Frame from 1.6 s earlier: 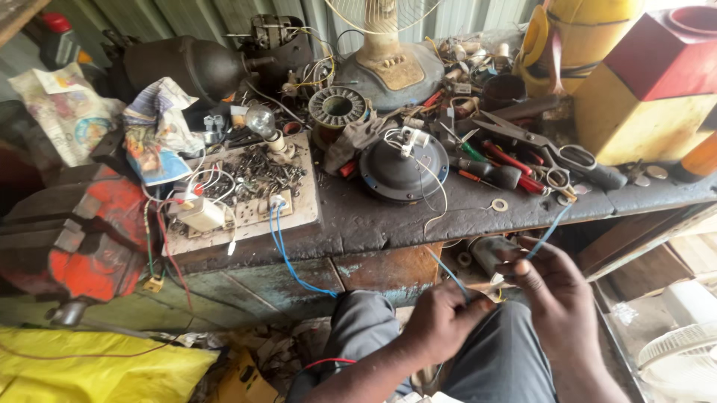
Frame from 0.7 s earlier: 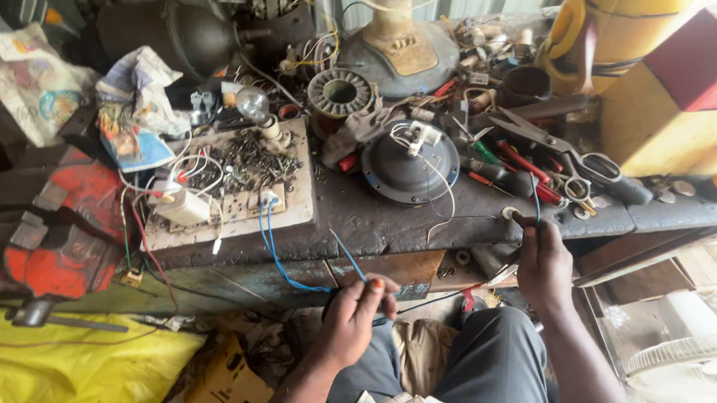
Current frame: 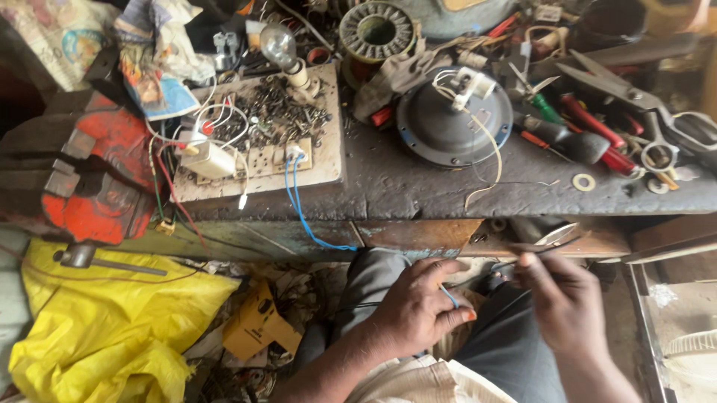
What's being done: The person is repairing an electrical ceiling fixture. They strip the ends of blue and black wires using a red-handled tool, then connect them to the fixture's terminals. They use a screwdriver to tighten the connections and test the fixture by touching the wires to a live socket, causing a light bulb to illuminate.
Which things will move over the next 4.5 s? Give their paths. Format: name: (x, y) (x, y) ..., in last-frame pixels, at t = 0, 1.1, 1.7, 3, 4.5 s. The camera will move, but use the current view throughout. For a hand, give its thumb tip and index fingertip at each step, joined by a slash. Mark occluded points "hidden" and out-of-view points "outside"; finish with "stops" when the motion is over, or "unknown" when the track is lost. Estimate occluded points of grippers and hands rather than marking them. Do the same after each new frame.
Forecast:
blue test lead wire: (448, 297) (418, 207) (494, 299) (310, 146) (460, 198)
blue-black test lead wire with red tape: (546, 249) (565, 232) (507, 255) (558, 277) (584, 199)
left hand: (472, 318)/(461, 306) (418, 262)/(410, 250) (492, 306)/(488, 301) (297, 159)/(295, 138) (447, 200)/(442, 198)
right hand: (525, 262)/(513, 252) (548, 259)/(551, 263) (507, 278)/(507, 273) (586, 268)/(585, 274) (605, 210)/(603, 198)

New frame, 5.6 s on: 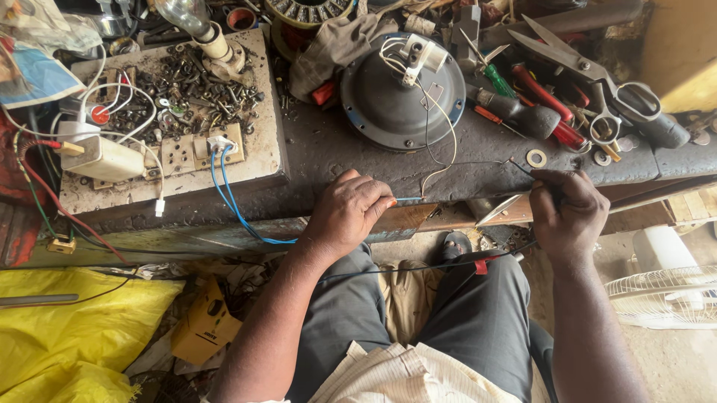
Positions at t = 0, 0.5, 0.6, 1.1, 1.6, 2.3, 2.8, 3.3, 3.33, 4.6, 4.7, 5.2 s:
round dark grey fan motor with white capacitor: (402, 93) (402, 93) (402, 93) (402, 93) (402, 93) (402, 93) (402, 93) (402, 93) (402, 93) (393, 79) (394, 83) (399, 136)
blue test lead wire: (406, 199) (403, 199) (401, 191) (405, 209) (403, 216) (399, 208) (370, 200) (371, 165) (371, 163) (330, 80) (329, 78) (324, 138)
blue-black test lead wire with red tape: (524, 171) (520, 173) (523, 174) (533, 169) (533, 168) (532, 168) (534, 166) (542, 157) (543, 158) (472, 86) (474, 87) (499, 149)
left hand: (394, 201)/(386, 199) (394, 201)/(386, 199) (393, 197)/(386, 192) (392, 218)/(387, 209) (390, 225)/(386, 217) (385, 217)/(386, 204) (374, 202)/(373, 198) (356, 180)/(361, 159) (355, 179)/(358, 157) (341, 103)/(337, 92) (340, 107)/(336, 95) (329, 165)/(328, 155)
right hand: (542, 184)/(538, 177) (537, 188)/(535, 179) (540, 187)/(537, 179) (549, 185)/(545, 177) (550, 188)/(545, 178) (550, 188)/(545, 179) (550, 187)/(545, 179) (546, 180)/(549, 169) (546, 180)/(549, 168) (478, 100)/(463, 92) (481, 106)/(466, 104) (502, 167)/(481, 167)

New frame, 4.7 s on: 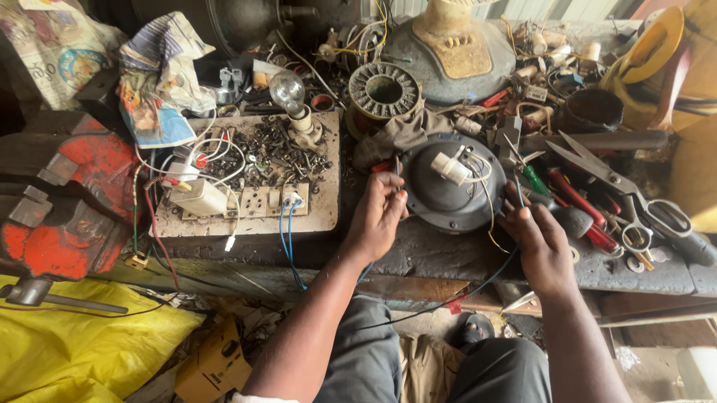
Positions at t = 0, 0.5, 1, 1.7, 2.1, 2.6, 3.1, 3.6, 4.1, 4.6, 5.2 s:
round dark grey fan motor with white capacitor: (453, 184) (452, 227) (452, 231) (451, 233) (453, 230) stops
blue test lead wire: (398, 170) (387, 218) (385, 217) (402, 232) (402, 229) (393, 194) (394, 182) (396, 185) (397, 185) (395, 186) (390, 186)
blue-black test lead wire with red tape: (520, 196) (540, 253) (526, 262) (527, 265) (529, 263) (560, 210) (531, 197) (529, 204) (527, 204) (521, 203) (520, 202)
left hand: (403, 194)/(401, 183) (387, 241)/(387, 232) (387, 242)/(384, 234) (396, 251)/(396, 240) (394, 250)/(395, 239) (379, 205)/(379, 196) (380, 182)/(381, 178) (382, 180)/(384, 178) (383, 181)/(384, 178) (382, 182)/(383, 179) (376, 183)/(377, 179)
right hand: (525, 213)/(511, 208) (543, 270)/(522, 266) (528, 279)/(519, 247) (527, 281)/(518, 249) (529, 279)/(520, 248) (585, 211)/(587, 201) (554, 210)/(550, 201) (557, 211)/(549, 202) (549, 213)/(542, 201) (542, 211)/(536, 203) (538, 208)/(533, 198)

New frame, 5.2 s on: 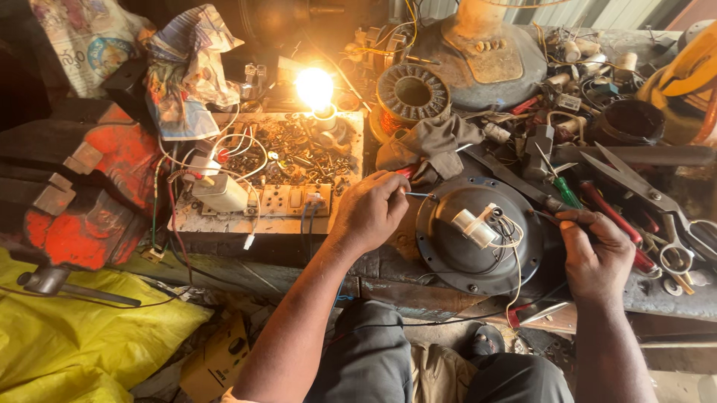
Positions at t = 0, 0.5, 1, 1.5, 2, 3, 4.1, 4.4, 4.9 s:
blue test lead wire: (416, 195) (403, 182) outside (587, 397) (566, 392) (558, 384) (525, 362) stops
blue-black test lead wire with red tape: (549, 217) (585, 225) outside outside (616, 395) (604, 380) (564, 355) stops
left hand: (401, 192)/(402, 187) (391, 192)/(392, 177) outside (540, 328)/(534, 333) (535, 308)/(523, 303) (510, 143)/(523, 131) (405, 186)/(412, 179) (427, 188)/(427, 190) (425, 186)/(415, 186)
right hand: (569, 225)/(563, 214) (600, 231)/(602, 218) outside/(518, 383) outside outside outside/(542, 398) (522, 396)/(512, 377) stops

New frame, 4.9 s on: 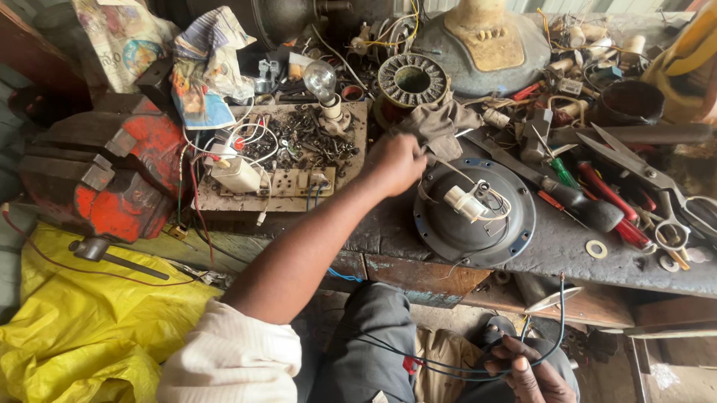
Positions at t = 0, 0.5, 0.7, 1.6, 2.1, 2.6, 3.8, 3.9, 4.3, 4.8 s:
blue test lead wire: (524, 330) (522, 329) (519, 326) (515, 325) (514, 329) (456, 307) (382, 179) (380, 180) (370, 180) (377, 184)
blue-black test lead wire with red tape: (561, 319) (559, 316) (556, 313) (552, 316) (552, 319) (472, 292) (562, 186) (555, 187) (550, 190) (544, 192)
left hand: (424, 156)/(415, 156) (410, 179)/(404, 165) (408, 173)/(400, 158) (411, 161)/(407, 153) (408, 141)/(399, 132) (470, 334)/(459, 310) (367, 194)/(367, 183) (367, 195)/(366, 183) (361, 194)/(357, 194) (366, 198)/(362, 197)
right hand: (521, 360)/(511, 345) (518, 361)/(509, 345) (514, 359)/(505, 343) (506, 358)/(498, 339) (502, 360)/(496, 340) (440, 339)/(446, 338) (575, 197)/(574, 196) (570, 200)/(570, 196) (566, 204)/(562, 199) (558, 206)/(556, 198)

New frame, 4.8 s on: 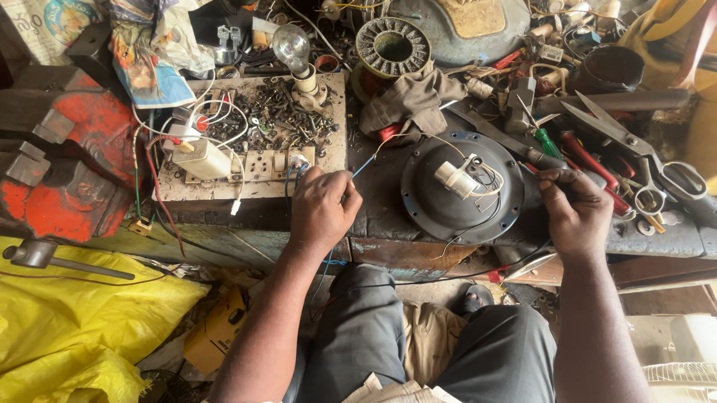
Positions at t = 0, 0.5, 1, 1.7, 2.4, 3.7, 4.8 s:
blue test lead wire: (363, 167) (358, 168) (368, 189) (385, 166) (389, 168) (398, 163) (402, 161)
left hand: (352, 182)/(348, 181) (339, 186)/(340, 180) (356, 210)/(356, 201) (373, 180)/(372, 167) (375, 181)/(376, 168) (380, 179)/(385, 165) (384, 177)/(390, 165)

